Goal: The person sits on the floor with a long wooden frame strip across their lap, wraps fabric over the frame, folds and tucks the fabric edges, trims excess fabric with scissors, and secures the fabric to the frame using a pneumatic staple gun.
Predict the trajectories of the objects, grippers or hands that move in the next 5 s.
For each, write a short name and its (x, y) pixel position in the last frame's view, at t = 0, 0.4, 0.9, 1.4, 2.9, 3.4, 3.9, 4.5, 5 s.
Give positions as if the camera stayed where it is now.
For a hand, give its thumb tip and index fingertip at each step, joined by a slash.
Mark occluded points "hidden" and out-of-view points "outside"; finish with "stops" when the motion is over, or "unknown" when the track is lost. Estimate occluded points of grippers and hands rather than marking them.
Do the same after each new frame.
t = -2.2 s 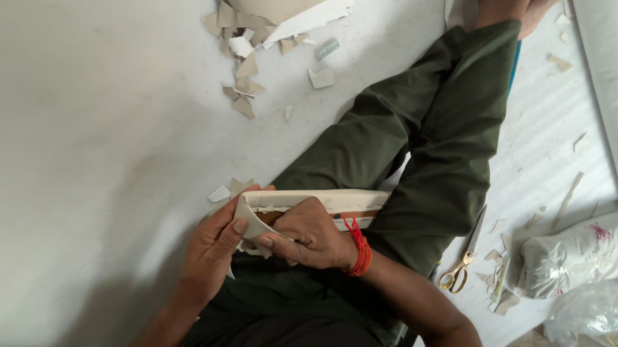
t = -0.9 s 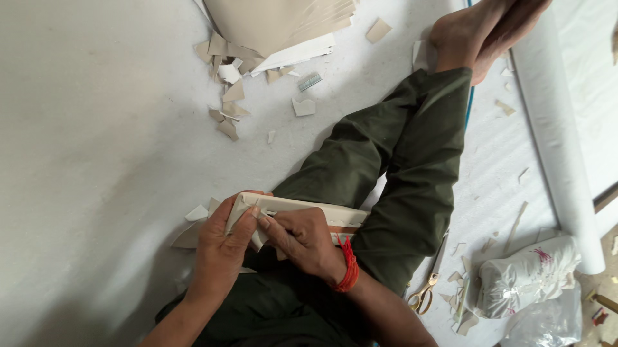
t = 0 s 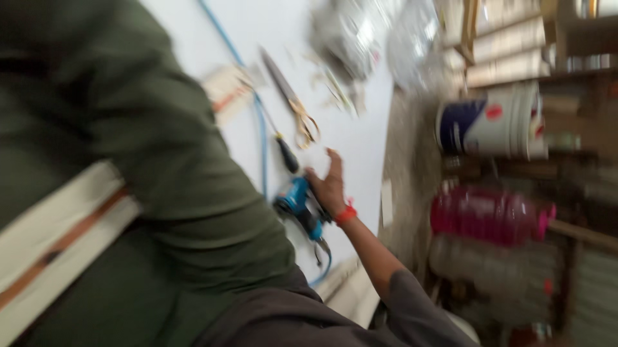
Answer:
wooden frame strip wrapped in beige fabric: hidden hidden outside outside outside (21, 275) outside outside outside
blue pneumatic staple gun: (301, 204) (301, 204) (288, 196) (141, 280) (223, 175) (190, 222) (185, 196) stops
right hand: (310, 168)/(329, 149) (300, 152)/(307, 141) (240, 150)/(249, 116) (100, 332)/(36, 295) (226, 227)/(214, 207) (163, 236)/(172, 240) outside outside/(47, 325) outside

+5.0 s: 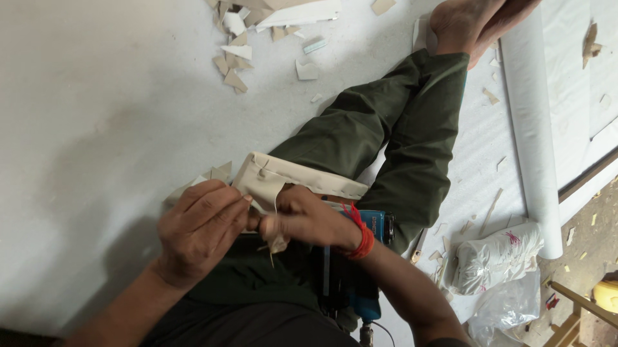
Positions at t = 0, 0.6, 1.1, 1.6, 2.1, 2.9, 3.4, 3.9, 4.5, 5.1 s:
blue pneumatic staple gun: (367, 246) (367, 246) (367, 246) (348, 260) (343, 251) (313, 225) (297, 241) (355, 230) (377, 221) (377, 221)
left hand: (249, 206)/(247, 195) (230, 202)/(234, 177) (255, 189)/(270, 199) (261, 192)/(268, 199) (265, 196)/(271, 202) (270, 195)/(270, 201) (269, 199)/(270, 195) (266, 197)/(273, 199) (254, 199)/(265, 212) (253, 190)/(266, 196)
right hand: (267, 211)/(259, 225) (262, 206)/(262, 212) (268, 197)/(266, 198) (344, 220)/(348, 210) (330, 289)/(361, 249) (311, 265)/(316, 241) (311, 263)/(299, 208) (341, 269)/(347, 264) (307, 231)/(303, 225) (276, 195)/(282, 206)

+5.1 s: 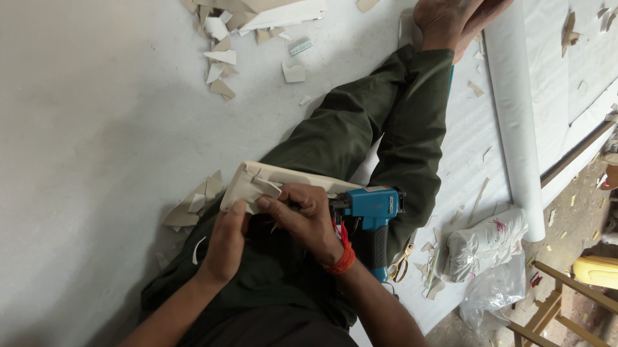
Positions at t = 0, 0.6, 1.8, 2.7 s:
blue pneumatic staple gun: (369, 220) (370, 220) (405, 277) (296, 225)
left hand: (244, 198)/(257, 202) (268, 196)/(277, 180) (270, 199)/(279, 195) (267, 195)/(271, 188)
right hand: (267, 204)/(274, 214) (370, 237)/(394, 222) (385, 277)/(368, 250) (328, 255)/(302, 209)

